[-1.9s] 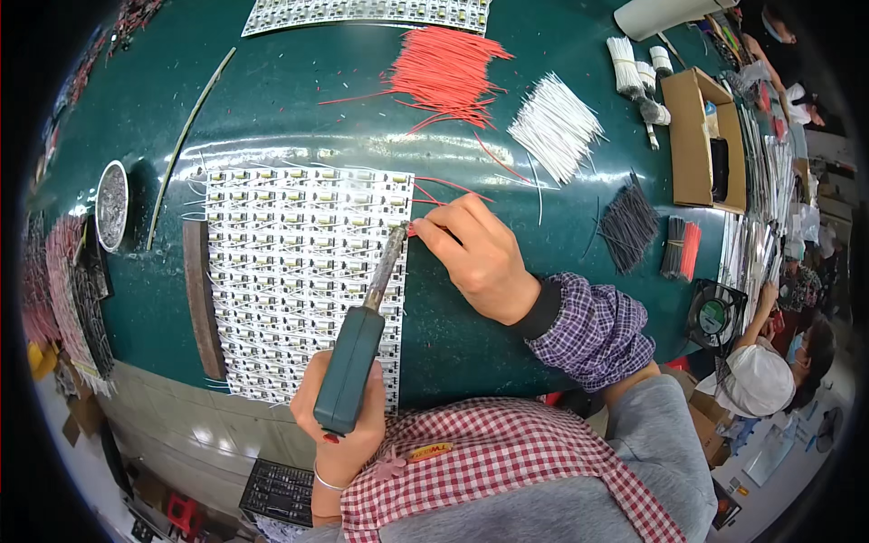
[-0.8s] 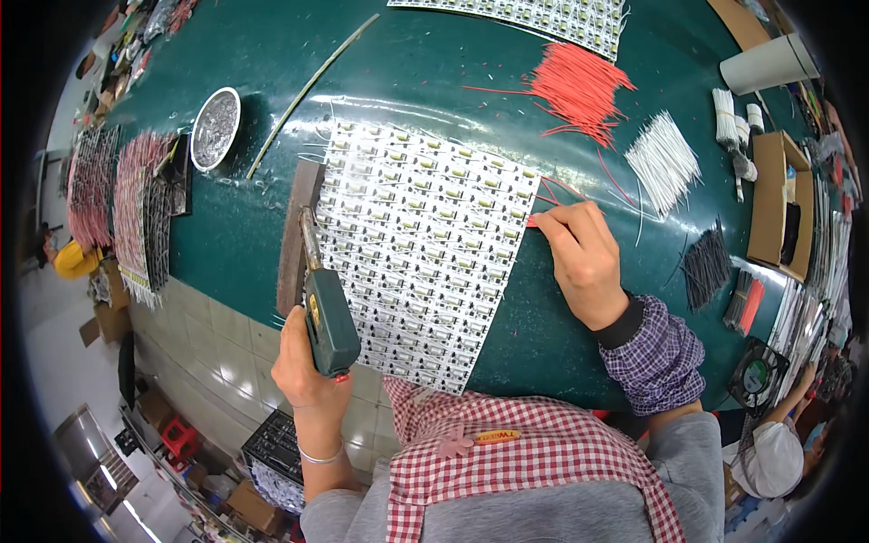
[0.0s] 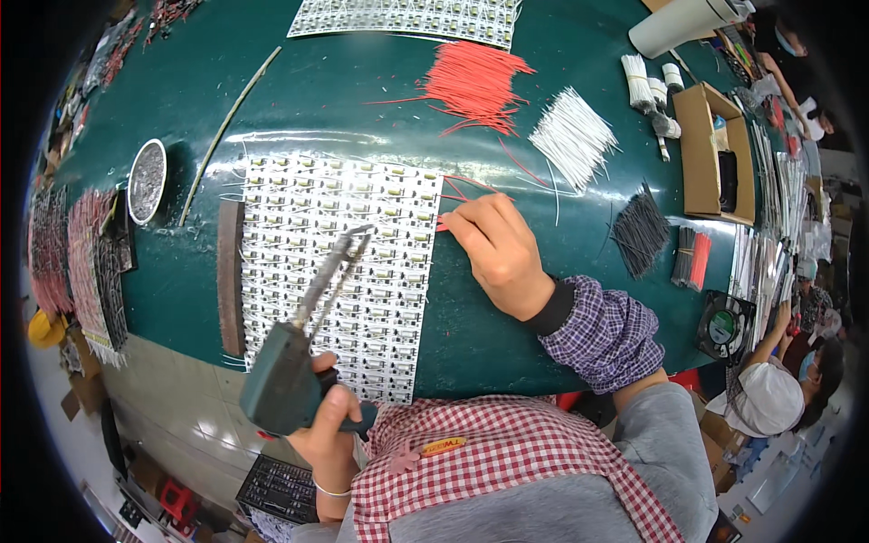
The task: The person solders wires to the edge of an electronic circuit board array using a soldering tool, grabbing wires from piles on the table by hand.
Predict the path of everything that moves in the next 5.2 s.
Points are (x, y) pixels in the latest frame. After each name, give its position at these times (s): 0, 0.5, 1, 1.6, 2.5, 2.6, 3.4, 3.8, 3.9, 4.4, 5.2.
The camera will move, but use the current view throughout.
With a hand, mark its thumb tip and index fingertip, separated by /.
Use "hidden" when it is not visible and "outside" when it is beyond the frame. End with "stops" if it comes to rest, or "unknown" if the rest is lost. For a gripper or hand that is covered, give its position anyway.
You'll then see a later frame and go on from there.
green soldering gun: (285, 369) (359, 364) (371, 356) (360, 367) (371, 376) (372, 376) (358, 392) stops
small bunch of red wires: (443, 224) (439, 245) (438, 247) (438, 247) (437, 267) (437, 267) (436, 282) stops
left hand: (333, 388)/(296, 345) (390, 378)/(374, 369) (396, 369)/(383, 358) (388, 377)/(371, 366) (392, 386)/(382, 379) (392, 386)/(382, 379) (387, 397)/(370, 385) (390, 402)/(376, 389) stops
right hand: (464, 239)/(453, 219) (459, 259)/(448, 238) (460, 259)/(445, 238) (458, 261)/(449, 240) (457, 279)/(447, 259) (457, 279)/(448, 258) (458, 289)/(445, 269) (460, 291)/(443, 273) (459, 290)/(443, 273) (455, 291)/(443, 272) (459, 292)/(450, 276)

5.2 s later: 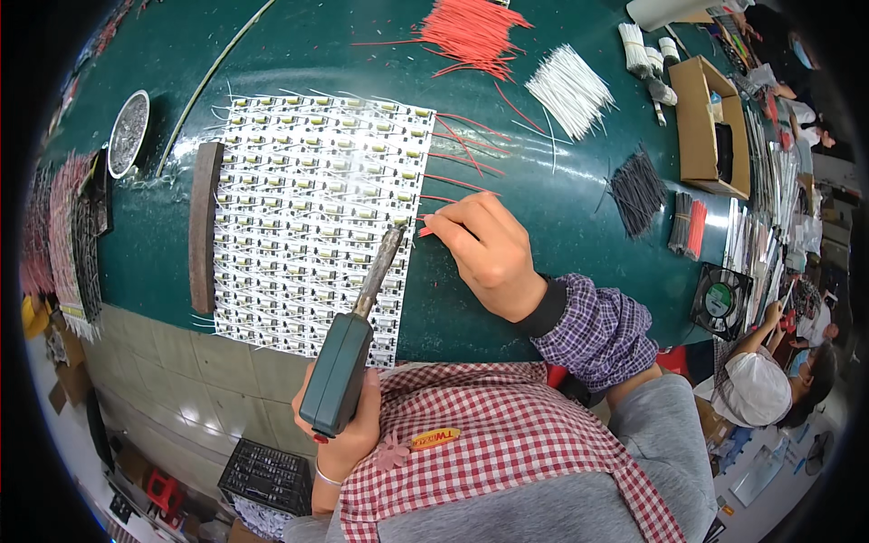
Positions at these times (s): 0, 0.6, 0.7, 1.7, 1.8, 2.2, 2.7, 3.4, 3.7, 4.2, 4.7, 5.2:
green soldering gun: (339, 361) (349, 350) (350, 349) (151, 374) (87, 366) (233, 345) (334, 370) (329, 373) (166, 498) (236, 446) (313, 388) (343, 381)
small bunch of red wires: (425, 229) (419, 233) (419, 233) (427, 237) (427, 240) (422, 247) (418, 253) (416, 252) (415, 250) (420, 262) (413, 263) (410, 265)
left hand: (368, 371)/(352, 357) (372, 361)/(359, 349) (372, 361)/(360, 348) (185, 345)/(152, 333) (123, 318)/(102, 310) (279, 355)/(234, 319) (361, 380)/(345, 366) (354, 382)/(338, 368) (182, 467)/(169, 464) (181, 477)/(170, 471) (344, 401)/(319, 381) (365, 392)/(351, 377)
right hand: (447, 242)/(438, 222) (440, 240)/(433, 222) (441, 239)/(432, 221) (452, 243)/(437, 222) (450, 247)/(434, 225) (444, 258)/(431, 235) (437, 261)/(427, 241) (436, 259)/(424, 241) (438, 258)/(427, 239) (445, 269)/(424, 245) (437, 279)/(421, 257) (436, 282)/(423, 262)

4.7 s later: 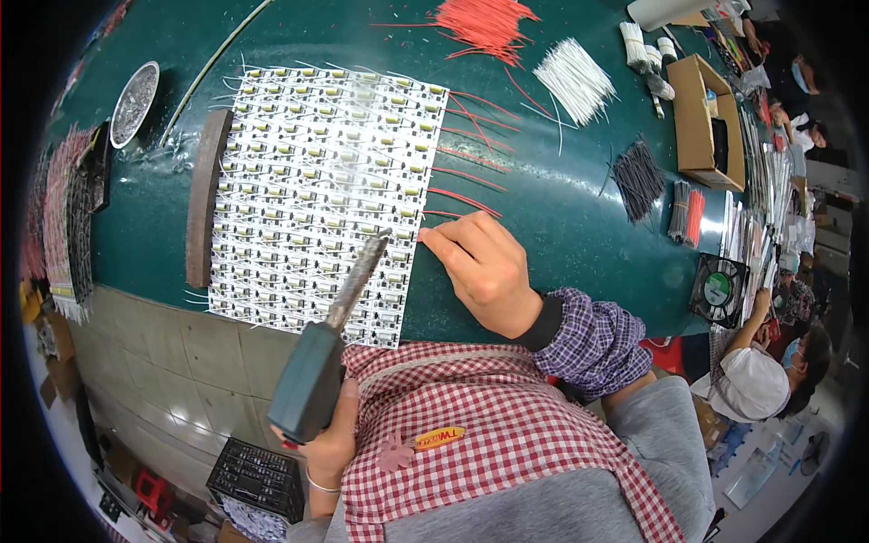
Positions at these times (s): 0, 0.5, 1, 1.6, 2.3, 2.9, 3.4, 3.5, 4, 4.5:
green soldering gun: (311, 371) (344, 362) (338, 368) (333, 379) (344, 378) (331, 391) (337, 395) stops
small bunch of red wires: (422, 238) (419, 240) (420, 240) (420, 255) (415, 259) (417, 260) (414, 275) stops
left hand: (343, 384)/(318, 364) (367, 374)/(353, 358) (366, 377)/(350, 364) (362, 384)/(344, 373) (367, 390)/(354, 379) (360, 397)/(344, 387) (362, 405)/(347, 392) stops
right hand: (446, 256)/(432, 230) (445, 259)/(433, 235) (443, 260)/(432, 234) (443, 268)/(433, 250) (442, 277)/(429, 255) (441, 276)/(429, 258) unknown

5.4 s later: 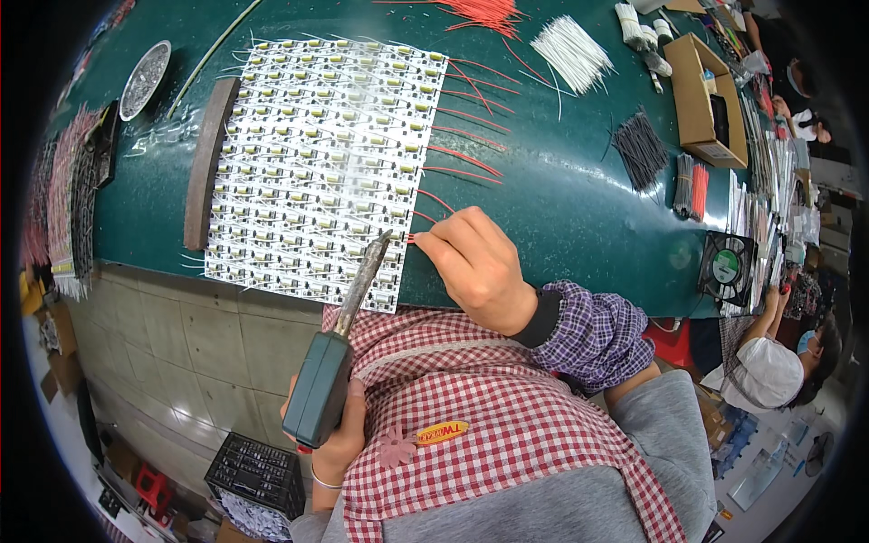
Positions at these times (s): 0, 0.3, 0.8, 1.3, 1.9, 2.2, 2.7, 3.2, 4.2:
green soldering gun: (322, 379) (324, 385) (335, 380) (325, 390) (331, 381) (312, 389) (324, 396) (334, 394) (326, 409)
small bunch of red wires: (411, 240) (409, 257) (407, 258) (408, 257) (406, 256) (408, 256) (405, 273) (404, 280) (402, 293)
left hand: (354, 383)/(335, 373) (353, 390)/(335, 376) (358, 389)/(346, 381) (352, 394)/(337, 382) (356, 390)/(341, 377) (353, 399)/(331, 376) (354, 403)/(331, 390) (357, 401)/(344, 391) (352, 411)/(335, 401)
right hand: (437, 254)/(425, 237) (436, 270)/(422, 255) (437, 271)/(420, 255) (434, 277)/(422, 256) (435, 270)/(419, 254) (433, 276)/(421, 254) (432, 285)/(416, 274) unknown

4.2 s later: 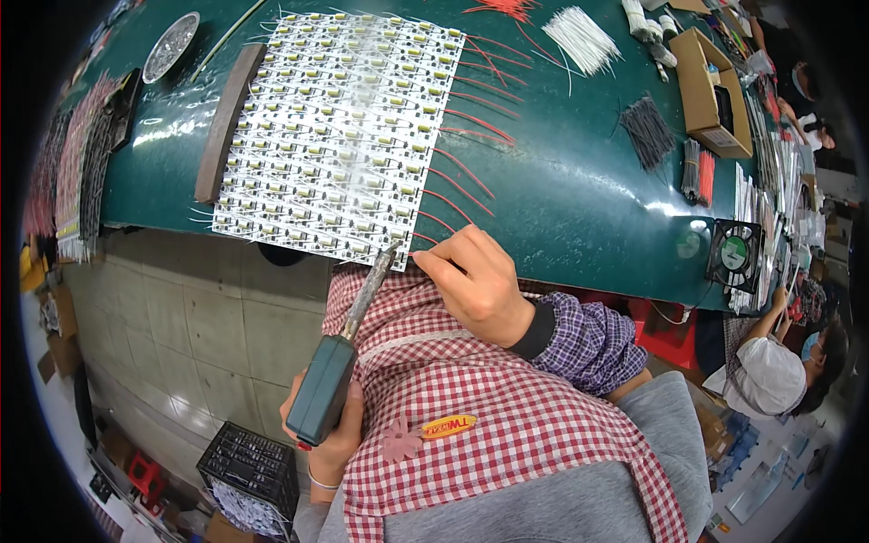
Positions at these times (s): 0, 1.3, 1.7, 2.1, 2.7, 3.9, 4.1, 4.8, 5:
green soldering gun: (324, 380) (304, 371) (299, 343) (294, 336) (287, 323) (289, 300) (287, 300) (285, 289) (287, 286)
single red wire: (489, 62) (489, 62) (489, 62) (489, 62) (473, 44) (493, 20) hidden hidden hidden
left hand: (352, 384)/(335, 372) (337, 377)/(313, 350) (332, 353)/(312, 326) (325, 343)/(303, 320) (322, 330)/(301, 305) (324, 308)/(303, 283) (323, 308)/(302, 285) (326, 298)/(305, 272) (325, 297)/(302, 268)
right hand: (439, 267)/(424, 254) (455, 239)/(452, 231) (476, 119)/(479, 114) (505, 135)/(502, 127) (476, 56)/(484, 51) (501, 29)/(509, 26) (513, 8)/outside (560, 57)/(568, 50) (572, 57)/(565, 48)

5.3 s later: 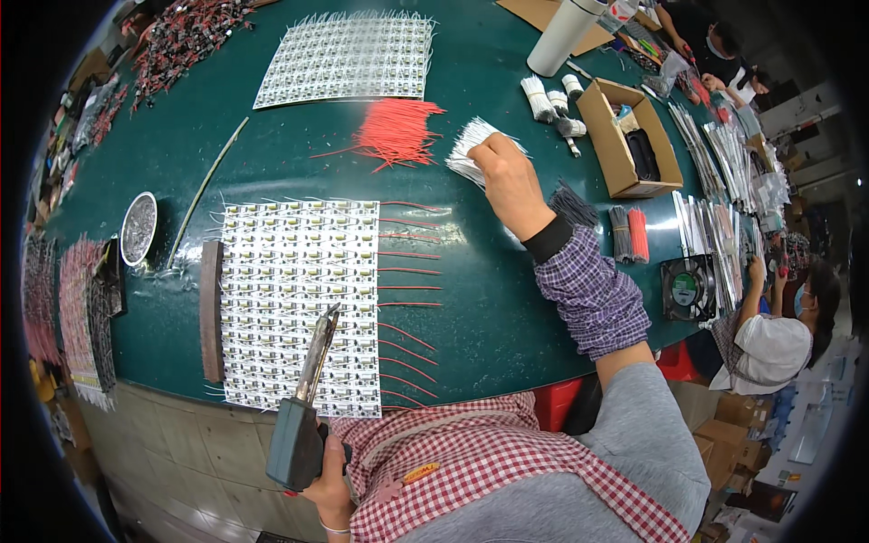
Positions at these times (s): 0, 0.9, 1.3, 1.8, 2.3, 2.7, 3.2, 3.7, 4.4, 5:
green soldering gun: (296, 434) (258, 388) (292, 289) (275, 282) (277, 280) (290, 282) (269, 282) (249, 317) (307, 311) (315, 303)
small bunch of white wires: (472, 159) (417, 213) (383, 249) (371, 280) (372, 288) (362, 299) (395, 221) (390, 220) stops
left hand: (326, 439)/(301, 419) (308, 395)/(259, 360) (355, 307)/(320, 281) (329, 291)/(308, 267) (332, 296)/(306, 266) (351, 298)/(316, 268) (327, 291)/(306, 269) (305, 324)/(268, 297) (339, 325)/(314, 312) (340, 313)/(323, 311)
right hand: (487, 167)/(476, 160) (462, 182)/(463, 183) (411, 239)/(388, 227) (403, 280)/(372, 262) (406, 275)/(377, 260) (388, 298)/(369, 284) (434, 232)/(415, 222) (448, 204)/(446, 203) (408, 224)/(391, 210) (409, 234)/(394, 211)

